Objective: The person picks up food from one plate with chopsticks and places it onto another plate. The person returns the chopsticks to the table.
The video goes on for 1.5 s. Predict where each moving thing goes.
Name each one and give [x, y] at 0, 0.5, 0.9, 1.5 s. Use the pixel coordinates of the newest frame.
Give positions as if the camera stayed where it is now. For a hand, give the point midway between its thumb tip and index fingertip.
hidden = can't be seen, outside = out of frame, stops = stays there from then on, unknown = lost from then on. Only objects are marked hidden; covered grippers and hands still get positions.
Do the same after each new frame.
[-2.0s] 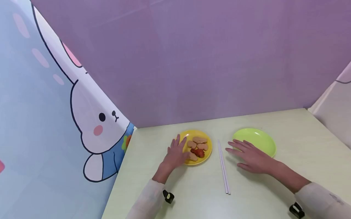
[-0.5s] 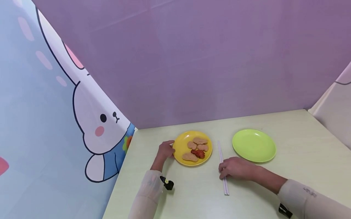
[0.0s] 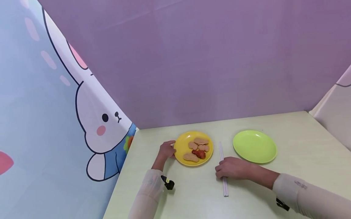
pair of white chopsticks: [223, 169] [224, 169] [223, 163] [226, 156]
right hand: [222, 179] [221, 177] [221, 166] [223, 157]

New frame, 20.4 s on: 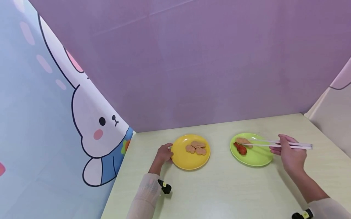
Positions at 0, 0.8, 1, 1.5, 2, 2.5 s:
pair of white chopsticks: [277, 144] [271, 141] [267, 141] [256, 142] [245, 143] [233, 145]
right hand: [279, 135] [272, 133] [266, 133] [254, 134] [242, 136] [232, 137]

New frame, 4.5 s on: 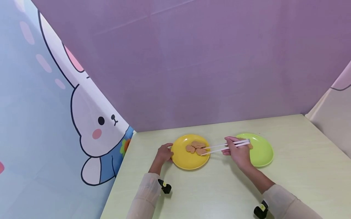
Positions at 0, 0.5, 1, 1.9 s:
pair of white chopsticks: [225, 147] [228, 147] [234, 146] [252, 146]
small tan chicken nugget: [201, 151] [202, 152] [206, 150] [219, 147]
right hand: [225, 139] [227, 139] [233, 137] [254, 138]

